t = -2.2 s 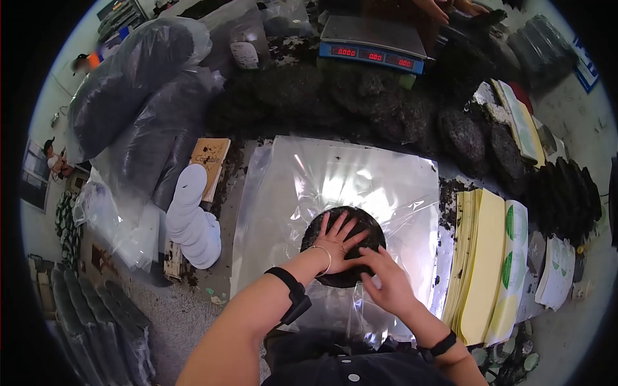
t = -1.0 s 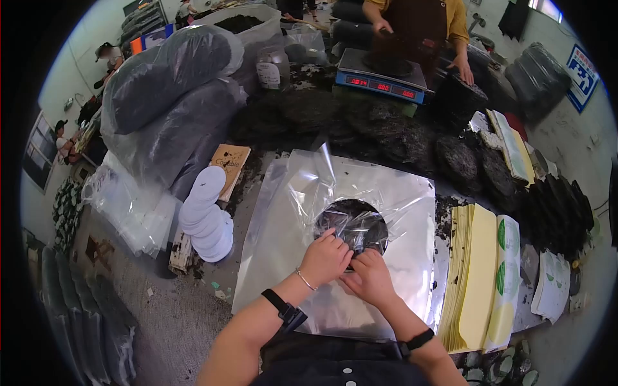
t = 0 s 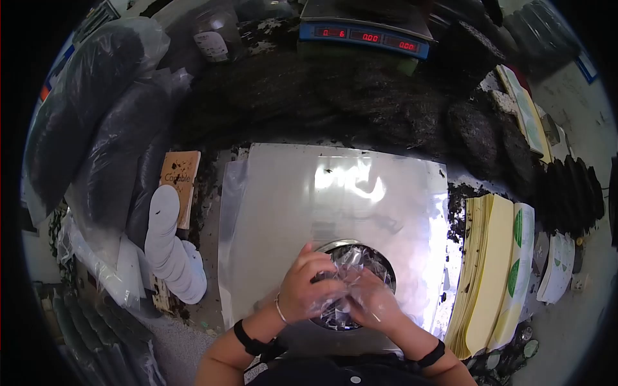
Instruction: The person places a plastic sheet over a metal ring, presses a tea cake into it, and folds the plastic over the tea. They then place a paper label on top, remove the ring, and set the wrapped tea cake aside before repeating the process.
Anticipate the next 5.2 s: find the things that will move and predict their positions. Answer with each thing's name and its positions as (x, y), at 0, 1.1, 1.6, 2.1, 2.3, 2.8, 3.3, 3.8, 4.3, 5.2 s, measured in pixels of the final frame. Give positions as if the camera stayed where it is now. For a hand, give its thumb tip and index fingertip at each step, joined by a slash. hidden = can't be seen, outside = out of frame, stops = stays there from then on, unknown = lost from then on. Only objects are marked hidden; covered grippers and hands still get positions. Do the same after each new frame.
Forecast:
metal ring mold: (351, 283) (351, 283) (351, 283) (351, 283) (351, 283) (351, 283) (345, 308) outside (460, 384) (492, 340)
dark round tea cake: (351, 284) (344, 290) (347, 291) (343, 292) (341, 289) (337, 296) (342, 316) hidden hidden hidden
clear plastic sheet: (351, 280) (325, 273) (328, 276) (343, 280) (345, 282) (344, 290) (348, 294) outside hidden hidden
round green and white label: hidden (532, 290) (525, 277) (458, 279) (347, 284) (335, 298) (343, 315) hidden hidden hidden
clear plastic sheet: (343, 212) (343, 212) (343, 212) (343, 212) (343, 212) (343, 212) (343, 212) (343, 212) (327, 244) (337, 252)
left hand: (335, 292)/(338, 284) (345, 303)/(358, 272) (348, 307)/(360, 274) (351, 304)/(349, 267) (354, 304)/(357, 278) (318, 337)/(317, 316) (320, 275)/(325, 258) outside (406, 350)/(402, 348) (402, 347)/(396, 345)
right hand: (349, 301)/(343, 278) (513, 286)/(519, 275) (527, 284)/(526, 284) (429, 317)/(433, 300) (355, 322)/(351, 301) (326, 302)/(317, 271) (324, 346)/(305, 327) outside (467, 385)/(453, 374) (488, 347)/(479, 331)

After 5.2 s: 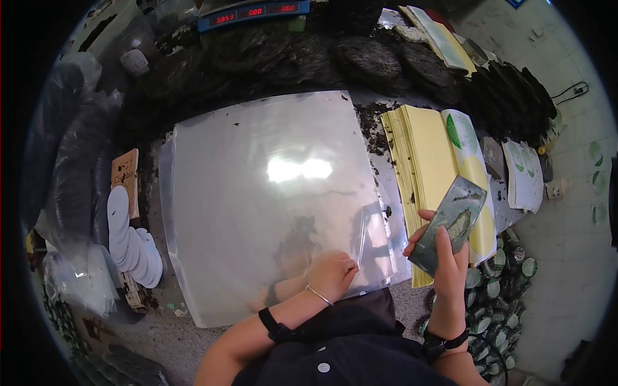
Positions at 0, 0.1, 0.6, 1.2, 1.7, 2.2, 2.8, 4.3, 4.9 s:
metal ring mold: (448, 226) (433, 204) (261, 206) stops
white paper disc: hidden hidden (112, 209) (112, 209) (119, 208) (194, 194) hidden hidden hidden
dark round tea cake: (368, 59) (368, 59) (368, 59) (368, 59) (368, 59) (367, 56) (251, 212) hidden hidden
dark round tea cake: hidden hidden hidden hidden hidden hidden (345, 59) (235, 197) (256, 184)
left hand: (357, 273)/(350, 272) (344, 264)/(342, 263) (357, 262)/(346, 251) (154, 257)/(147, 251) (127, 217)/(126, 219) (199, 240)/(198, 232) (237, 241)/(208, 212) (208, 201)/(206, 171) (290, 199)/(291, 167)
right hand: (440, 228)/(422, 214) (416, 211)/(401, 200) (275, 324)/(266, 313) (350, 219)/(346, 199) (359, 71)/(364, 46) (374, 77)/(370, 54) (285, 264)/(258, 240) (309, 233)/(279, 223) (286, 214)/(284, 192)

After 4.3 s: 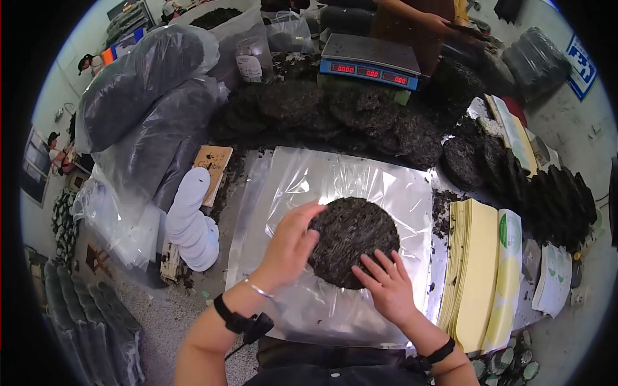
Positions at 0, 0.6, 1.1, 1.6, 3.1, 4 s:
clear plastic sheet: (343, 246) (343, 246) (343, 246) (346, 240) (355, 262) (317, 252)
dark round tea cake: (352, 241) (349, 232) (349, 240) (346, 247) (355, 223) (385, 228)
left hand: (319, 233)/(320, 208) (362, 252)/(372, 226) (372, 261)/(374, 230) (358, 232)/(365, 232) (350, 237)/(361, 218) (362, 253)/(371, 226)
right hand: (373, 284)/(355, 268) (359, 263)/(364, 245) (377, 275)/(387, 238) (378, 334)/(372, 332) (358, 239)/(361, 226) (499, 239)/(501, 231)

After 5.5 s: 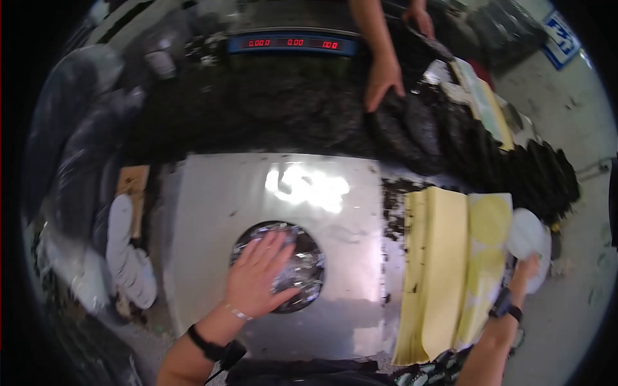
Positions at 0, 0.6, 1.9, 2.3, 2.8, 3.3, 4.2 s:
metal ring mold: (279, 266) (279, 266) outside outside (436, 378) (441, 370) (289, 278)
clear plastic sheet: (279, 266) (274, 268) (292, 288) hidden hidden hidden hidden
dark round tea cake: (278, 266) (274, 268) (292, 288) hidden hidden hidden hidden
round green and white label: (526, 234) (274, 270) (290, 286) hidden hidden hidden hidden
clear plastic sheet: (280, 246) (280, 246) (280, 246) (278, 249) (278, 247) (279, 248) (278, 260)
left hand: (298, 290)/(290, 245) (285, 280)/(292, 257) (269, 288)/(246, 259) (359, 358)/(349, 347) (372, 321)/(370, 280) (355, 339)/(352, 337) (365, 344)/(371, 340)
right hand: (529, 254)/(528, 253) (287, 311)/(282, 273) (337, 371)/(322, 358) outside/(360, 382) (435, 385)/(418, 373) (436, 371)/(428, 357) (268, 371)/(259, 351)

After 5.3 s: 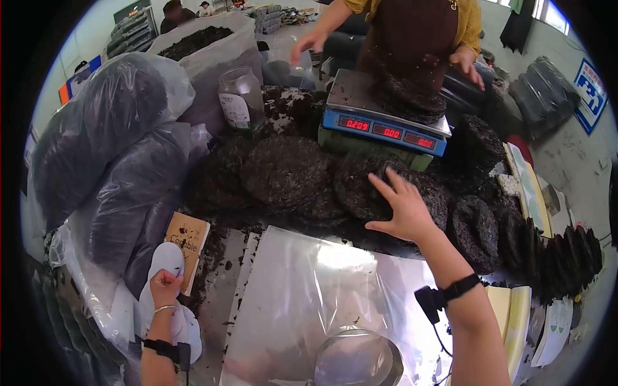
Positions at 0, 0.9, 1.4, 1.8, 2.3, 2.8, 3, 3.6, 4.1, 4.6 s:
dark round tea cake: (372, 186) outside (359, 370) (362, 378) (357, 379) hidden hidden hidden hidden hidden
dark round tea cake: hidden (394, 205) (394, 205) (394, 205) (381, 216) (363, 383) (360, 376) (358, 370) (359, 365) (357, 370)
left hand: (176, 279)/(172, 279) outside outside/(350, 344) (334, 378)/(356, 346) (288, 334)/(328, 314) outside/(397, 380) outside/(396, 368) outside/(377, 366) outside/(381, 364) outside
right hand: (374, 218)/(377, 177) outside outside/(363, 355) (386, 376)/(381, 350) (407, 254)/(393, 234) outside outside outside/(383, 382) unknown

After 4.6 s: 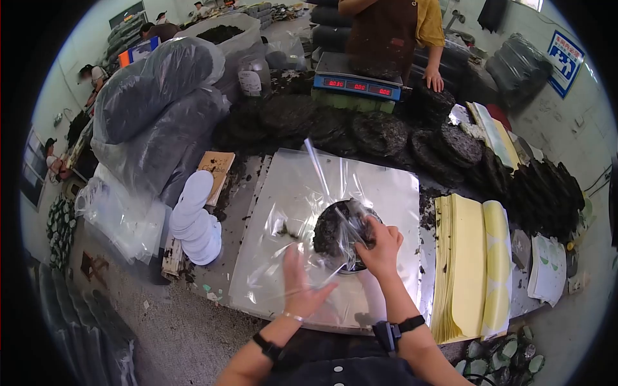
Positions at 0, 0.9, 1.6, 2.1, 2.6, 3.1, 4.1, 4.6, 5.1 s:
metal ring mold: (350, 237) (350, 237) (350, 237) (350, 237) (350, 237) (350, 237) (350, 237) (350, 237) (349, 253)
clear plastic sheet: (338, 234) (347, 264) (320, 237) (314, 230) (318, 235) (322, 241) (350, 260) stops
dark round tea cake: (348, 235) (351, 230) (351, 240) (349, 239) (351, 239) (354, 239) (347, 236) (342, 240) (346, 251)
round green and white label: hidden hidden hidden (514, 304) (505, 308) (503, 302) (353, 231) (340, 234) (345, 247)
yellow-backed label sheet: hidden (468, 265) (468, 265) (506, 266) (502, 269) (503, 262) (493, 262) stops
left hand: (336, 281)/(304, 249) (342, 236)/(350, 228) (348, 247)/(359, 221) (348, 242)/(357, 220) unknown
right hand: (359, 249)/(370, 217) (356, 233)/(359, 220) (489, 357)/(484, 328) (491, 331)/(510, 322) (476, 317)/(483, 315) (490, 315)/(494, 308) (355, 268)/(364, 231) (324, 242)/(326, 214) (336, 286)/(325, 266)

